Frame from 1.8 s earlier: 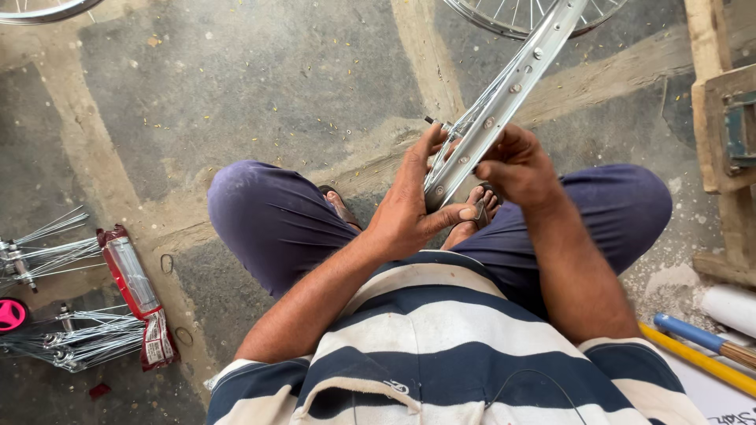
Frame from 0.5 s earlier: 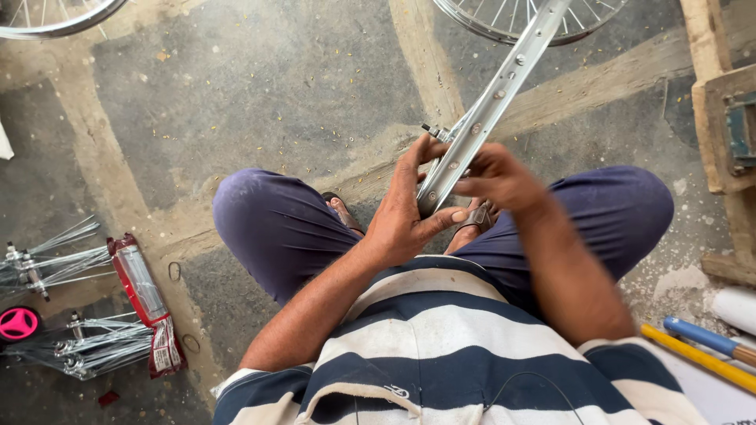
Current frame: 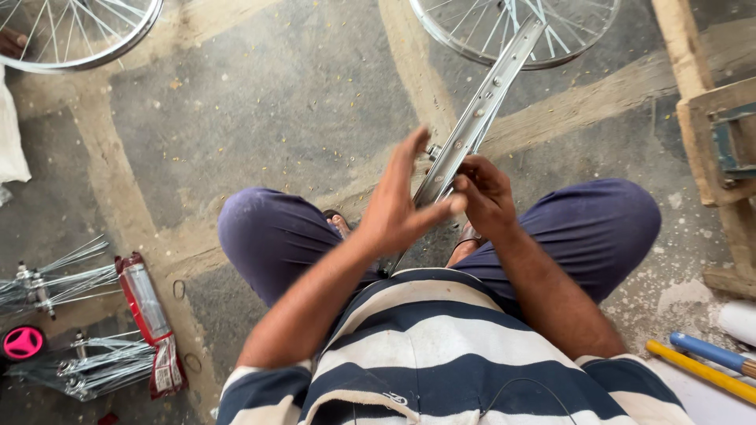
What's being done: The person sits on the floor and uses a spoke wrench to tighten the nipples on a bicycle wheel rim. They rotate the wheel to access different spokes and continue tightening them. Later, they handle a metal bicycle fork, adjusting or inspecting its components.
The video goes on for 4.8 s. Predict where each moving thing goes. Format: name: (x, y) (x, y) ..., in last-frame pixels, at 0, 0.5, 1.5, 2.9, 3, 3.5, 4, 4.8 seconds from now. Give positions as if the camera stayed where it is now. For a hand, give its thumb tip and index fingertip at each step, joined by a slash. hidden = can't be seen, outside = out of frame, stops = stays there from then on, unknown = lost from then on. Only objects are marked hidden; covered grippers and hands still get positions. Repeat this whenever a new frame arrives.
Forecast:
left hand: (464, 207)/(420, 126) (433, 217)/(431, 141) (456, 227)/(413, 146) (455, 229)/(409, 147) (456, 228)/(410, 146) (454, 232)/(408, 149) (482, 172)/(477, 76) (462, 228)/(423, 143)
right hand: (459, 178)/(457, 163) (486, 167)/(491, 150) (450, 182)/(464, 155) (451, 200)/(450, 164) (459, 190)/(452, 162) (459, 186)/(433, 168) (468, 168)/(467, 170) (447, 176)/(452, 156)

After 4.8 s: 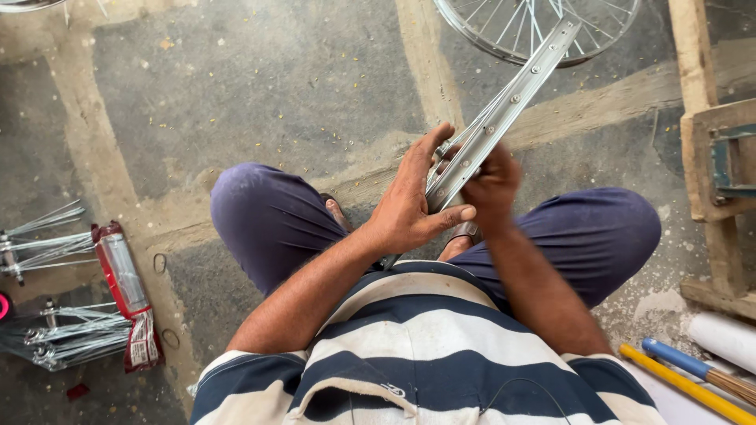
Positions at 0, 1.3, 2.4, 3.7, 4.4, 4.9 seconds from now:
left hand: (471, 217)/(440, 125) (469, 222)/(435, 125) (492, 173)/(477, 75) (468, 218)/(433, 119) (466, 221)/(427, 124) (465, 227)/(427, 127)
right hand: (459, 162)/(467, 142) (447, 165)/(465, 146) (497, 177)/(466, 148) (459, 182)/(441, 149) (444, 184)/(435, 161) (470, 189)/(469, 162)

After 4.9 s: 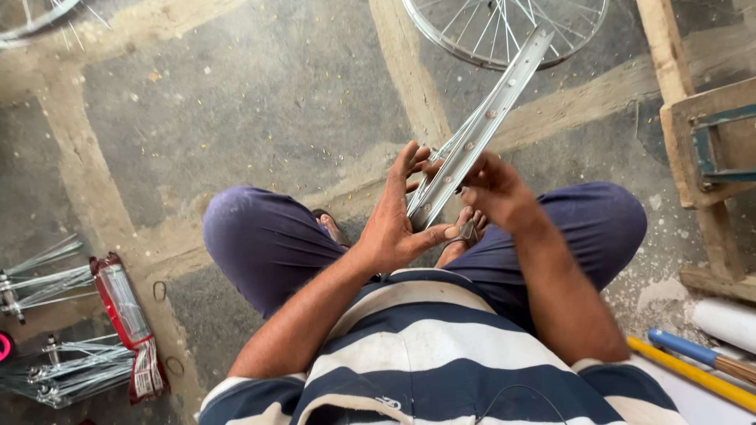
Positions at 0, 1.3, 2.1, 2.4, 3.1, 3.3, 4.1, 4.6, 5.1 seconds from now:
silver spoked bicycle wheel: (472, 139) (476, 142) (465, 131) (461, 142) (467, 145) (461, 151) (463, 149) (465, 139) (469, 137)
left hand: (456, 236)/(411, 142) (460, 235)/(417, 146) (450, 229)/(408, 144) (477, 175)/(457, 87) (460, 225)/(421, 135) (463, 223)/(420, 137) stops
right hand: (459, 198)/(455, 172) (438, 190)/(453, 158) (454, 181)/(465, 140) (455, 177)/(444, 172) (461, 181)/(462, 164) (431, 179)/(431, 159) (439, 196)/(444, 154) (447, 193)/(459, 149) (456, 189)/(440, 163)

